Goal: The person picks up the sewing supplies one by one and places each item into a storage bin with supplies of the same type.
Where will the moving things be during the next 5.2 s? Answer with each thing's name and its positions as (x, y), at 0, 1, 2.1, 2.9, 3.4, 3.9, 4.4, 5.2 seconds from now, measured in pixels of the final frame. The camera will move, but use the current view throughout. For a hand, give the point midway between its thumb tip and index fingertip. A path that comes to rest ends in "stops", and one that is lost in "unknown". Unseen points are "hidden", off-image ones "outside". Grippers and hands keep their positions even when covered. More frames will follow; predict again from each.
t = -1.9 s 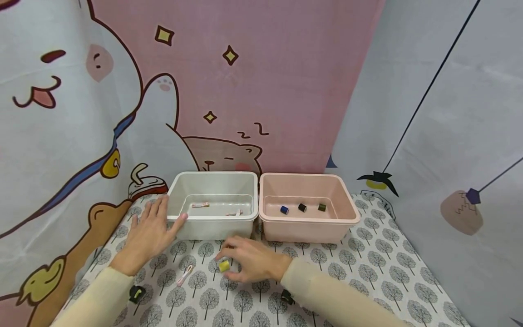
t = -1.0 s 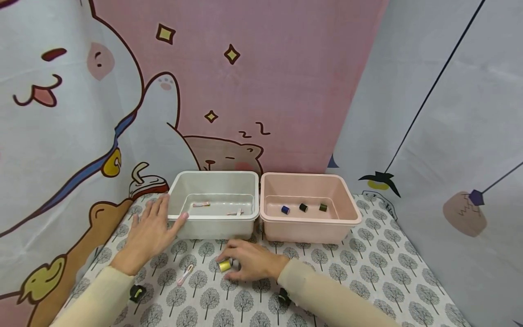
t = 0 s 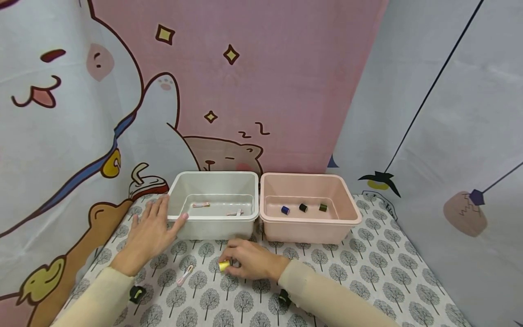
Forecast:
yellow thread spool: (224, 265) (224, 262) (234, 248) (246, 233) (253, 223) (261, 212) (269, 202) (276, 188)
right hand: (227, 269) (228, 265) (238, 251) (249, 236) (256, 227) (265, 216) (272, 205) (281, 189)

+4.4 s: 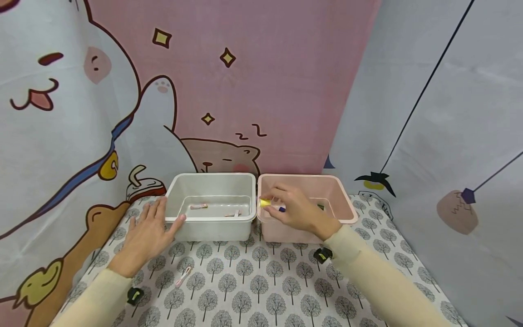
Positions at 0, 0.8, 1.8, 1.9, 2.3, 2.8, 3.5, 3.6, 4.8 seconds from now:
yellow thread spool: (266, 203) (273, 188) (273, 174) (273, 175) (275, 175) (268, 210) stops
right hand: (269, 206) (278, 189) (278, 177) (278, 177) (279, 177) (277, 179) (273, 186) (272, 188) (259, 211)

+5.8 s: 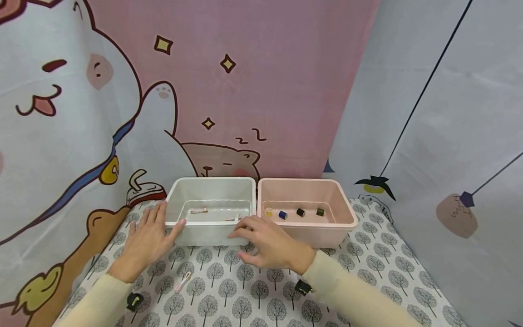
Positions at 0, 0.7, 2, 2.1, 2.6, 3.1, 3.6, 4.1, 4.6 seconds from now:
small pink and white sewing clip: (183, 282) (183, 282) (186, 285) (188, 284) (196, 273) (200, 259) (207, 227) (220, 200) (227, 187)
right hand: (238, 247) (210, 274) (196, 285) (197, 284) (205, 275) (209, 259) (217, 230) (230, 202) (235, 189)

